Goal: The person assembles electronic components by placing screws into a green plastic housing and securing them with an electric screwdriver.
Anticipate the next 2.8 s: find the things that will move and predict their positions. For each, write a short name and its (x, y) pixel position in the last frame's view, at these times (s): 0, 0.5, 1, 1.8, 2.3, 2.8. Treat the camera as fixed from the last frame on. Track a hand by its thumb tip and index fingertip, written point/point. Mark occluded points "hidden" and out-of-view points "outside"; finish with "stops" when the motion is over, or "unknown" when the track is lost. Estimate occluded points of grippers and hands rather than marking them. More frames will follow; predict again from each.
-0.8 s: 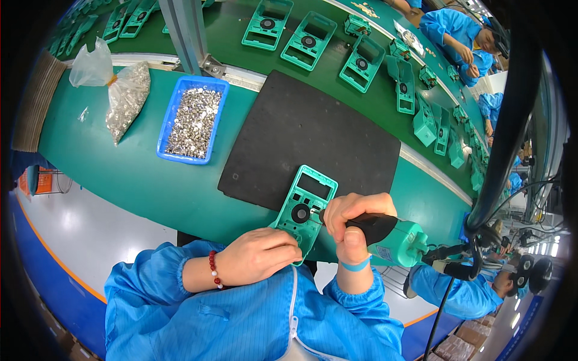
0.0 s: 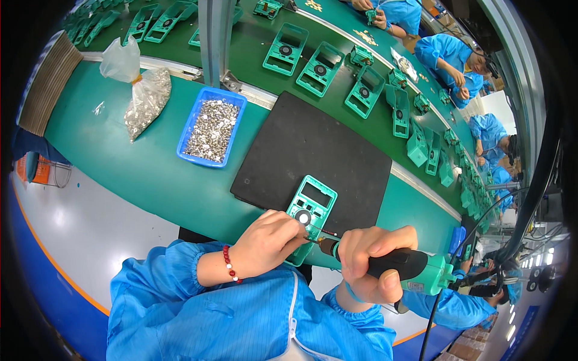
green and black electric screwdriver: (406, 267) (392, 280) (385, 253) (344, 217) (344, 214) (347, 210)
left hand: (300, 243)/(299, 236) (294, 249)/(302, 241) (208, 134)/(209, 122) (211, 124)/(209, 121) (208, 117)/(205, 114) (281, 256)/(287, 250)
right hand: (391, 282)/(380, 246) (368, 296)/(364, 255) (360, 262)/(358, 227) (310, 215)/(317, 196) (310, 211)/(318, 192) (301, 215)/(314, 188)

